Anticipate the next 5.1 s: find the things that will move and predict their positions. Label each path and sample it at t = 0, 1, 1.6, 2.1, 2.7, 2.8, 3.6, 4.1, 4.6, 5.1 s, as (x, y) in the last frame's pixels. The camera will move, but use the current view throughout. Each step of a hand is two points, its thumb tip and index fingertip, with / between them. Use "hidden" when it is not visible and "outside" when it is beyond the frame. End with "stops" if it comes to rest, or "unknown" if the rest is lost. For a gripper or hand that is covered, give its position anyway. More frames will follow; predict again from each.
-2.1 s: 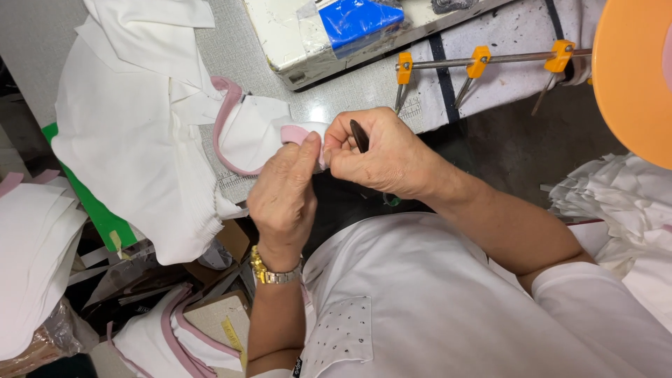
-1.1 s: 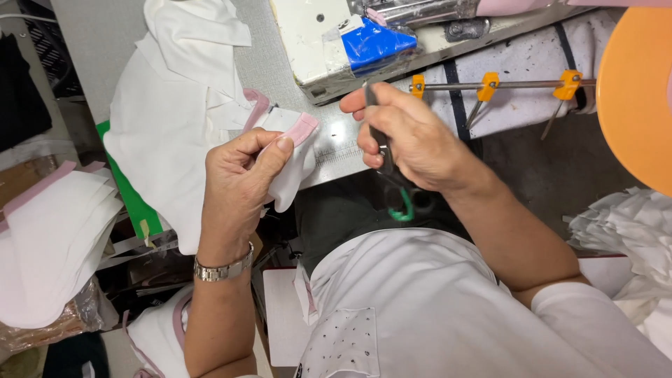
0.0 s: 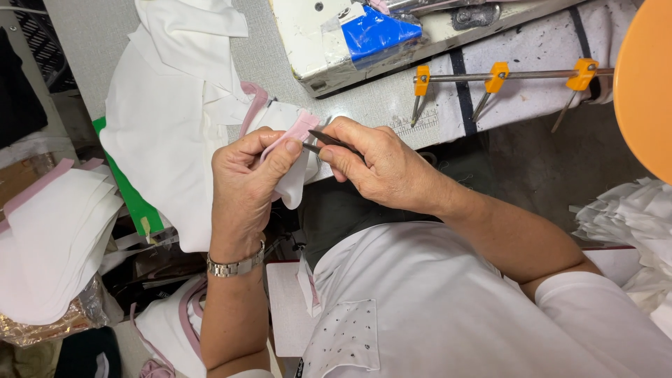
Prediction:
white fabric piece with pink trim: (281, 124) (260, 154) (268, 157) (284, 162) (289, 167) (291, 169) (217, 178) (216, 199) (218, 198) (226, 194)
dark scissors with green-wrapped handle: (346, 150) (328, 177) (370, 155) (337, 137) (335, 130) (333, 131) (373, 158) (365, 140) (487, 119) (399, 176)
left hand: (296, 138)/(297, 144) (303, 192)/(294, 203) (257, 112)/(254, 107) (259, 113)/(272, 138) (290, 128)/(299, 141) (293, 132)/(299, 145) (303, 151)/(292, 177) (300, 183)/(269, 192) (313, 222)/(276, 231) (219, 111)/(248, 112)
right hand: (324, 147)/(323, 156) (319, 180)/(323, 200) (363, 123)/(347, 135) (324, 146)/(327, 153) (327, 136)/(332, 143) (326, 135)/(333, 144) (354, 138)/(349, 150) (359, 140)/(366, 152) (495, 83)/(497, 68) (388, 122)/(389, 138)

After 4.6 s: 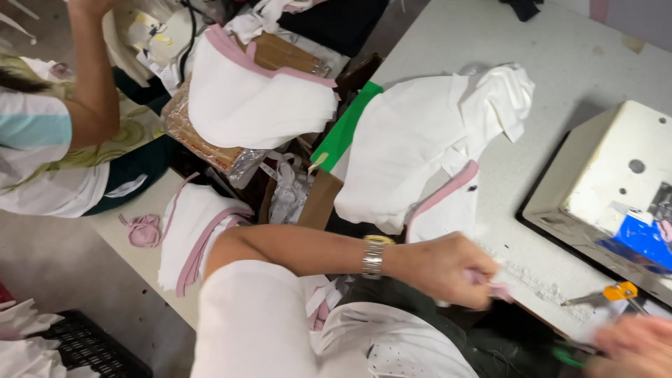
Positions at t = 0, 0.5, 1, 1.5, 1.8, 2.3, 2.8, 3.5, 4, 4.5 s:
white fabric piece with pink trim: (446, 215) (461, 220) (482, 225) (486, 236) (479, 232) (494, 242) (498, 239) (481, 233) (474, 228) (471, 223)
dark scissors with green-wrapped handle: (578, 355) (553, 331) (523, 251) (526, 251) (525, 253) (535, 252) (604, 302) (556, 291) (576, 318) (514, 309)
left hand: (502, 297)/(458, 272) (545, 189)/(543, 201) (506, 201)/(485, 216) (502, 203)/(489, 223) (495, 201)/(485, 220) (515, 226)/(512, 232) (504, 238)/(511, 236) (481, 267)/(479, 283) (493, 256)/(498, 263) (497, 275)/(500, 253)
right hand: (611, 338)/(623, 331) (585, 292)/(574, 301) (510, 248)/(503, 256) (514, 249)/(505, 258) (512, 252)/(503, 258) (522, 250)/(513, 259) (594, 289)/(587, 286) (523, 258)/(521, 253) (558, 285)/(592, 276) (514, 275)/(511, 266)

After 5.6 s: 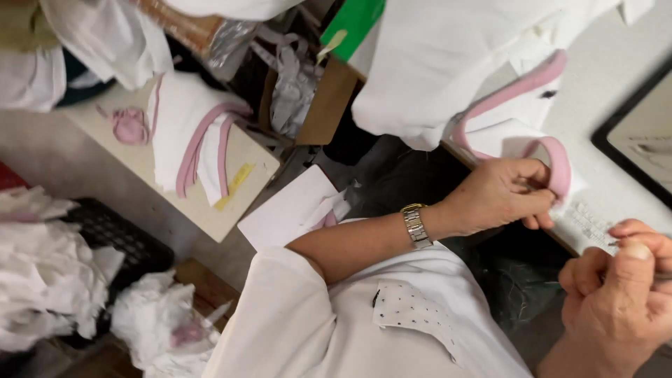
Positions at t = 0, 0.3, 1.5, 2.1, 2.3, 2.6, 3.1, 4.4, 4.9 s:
white fabric piece with pink trim: (514, 121) (505, 120) outside (579, 153) (574, 145) (578, 133) (592, 143) (500, 56) (500, 87)
dark scissors with green-wrapped handle: (646, 275) (638, 269) outside outside outside outside outside hidden hidden
long white thread: hidden hidden hidden (592, 287) (615, 292) (652, 339) (624, 343) hidden hidden
left hand: (554, 200)/(551, 203) (565, 208)/(561, 201) outside (514, 178)/(501, 185) (502, 185)/(507, 184) (509, 199)/(494, 207) (540, 192)/(522, 205) (566, 124)/(543, 126) (546, 156)/(534, 173)
right hand: (638, 243)/(624, 253) (613, 233)/(605, 244) outside (642, 368)/outside outside unknown

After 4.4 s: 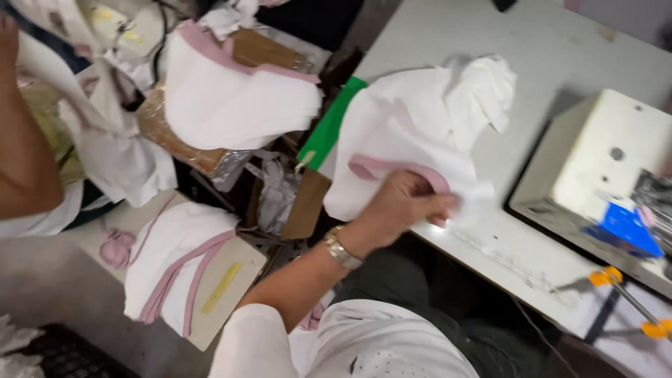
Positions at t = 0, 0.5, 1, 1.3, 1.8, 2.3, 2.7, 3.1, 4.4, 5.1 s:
white fabric piece with pink trim: (410, 163) (424, 179) (432, 182) (431, 183) (428, 182) (436, 181) (447, 183) (456, 184) (435, 190) (438, 189)
dark scissors with green-wrapped handle: hidden hidden outside (496, 276) (503, 274) (519, 268) (561, 292) (540, 263) (525, 282) (500, 282)
left hand: (461, 199)/(449, 202) (469, 223)/(464, 237) (468, 221)/(467, 239) (460, 234)/(460, 248) (458, 239)/(467, 251) (480, 246)/(480, 244) (476, 231)/(479, 237) (495, 227)/(497, 240) (467, 243)/(471, 242) (476, 238)/(476, 246)

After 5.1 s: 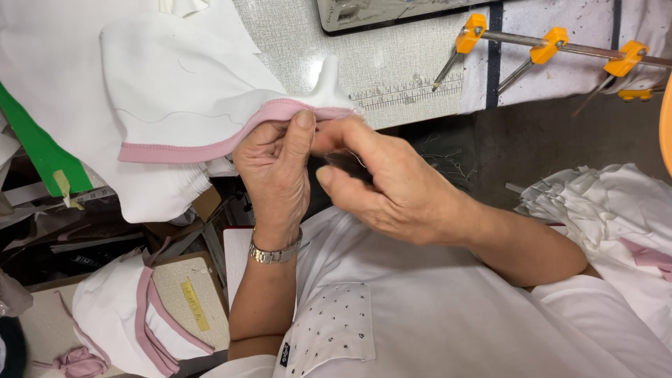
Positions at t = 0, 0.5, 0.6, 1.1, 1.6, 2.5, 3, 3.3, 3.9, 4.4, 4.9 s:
white fabric piece with pink trim: (205, 100) (199, 102) (201, 103) (205, 99) (204, 100) (199, 84) outside (253, 78) (252, 51) (253, 71) (156, 124)
dark scissors with green-wrapped handle: (352, 163) (356, 125) (357, 125) (467, 108) (355, 147) (551, 220) outside (610, 204) (496, 252) hidden hidden
left hand: (305, 116)/(313, 125) (302, 120)/(314, 120) (303, 121)/(315, 120) (319, 136)/(322, 133) (315, 139)/(319, 137) (316, 107)/(298, 102) (84, 52)/(126, 38) (224, 143)/(218, 134) (169, 69)/(183, 74) (210, 73)/(217, 108) (73, 53)/(103, 70)
right hand: (326, 172)/(310, 150) (334, 125)/(328, 131) (334, 124)/(329, 132) (427, 92)/(425, 102) (334, 122)/(329, 120) (319, 211)/(321, 214) outside/(643, 302) (587, 199)/(587, 208) (484, 223)/(507, 204) (495, 171)/(486, 161) (356, 182)/(318, 199)

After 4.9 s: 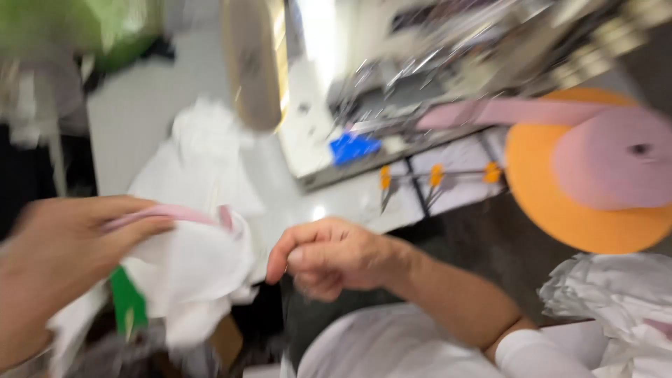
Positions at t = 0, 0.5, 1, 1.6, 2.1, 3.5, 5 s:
white fabric piece with pink trim: (200, 252) (265, 221) (254, 234) (131, 211) (217, 223) (280, 190) (276, 203)
left hand: (170, 222)/(179, 229) (243, 246)/(243, 256) (226, 254)/(242, 254) (194, 242)/(192, 227) (190, 242)/(178, 223) (258, 207)/(259, 204) (253, 228)/(257, 234)
right hand: (297, 262)/(280, 278) (375, 279)/(367, 288) (330, 228)/(320, 234) (212, 196)/(211, 240) (219, 222)/(220, 224) (277, 204)/(274, 201) (288, 210)/(294, 212)

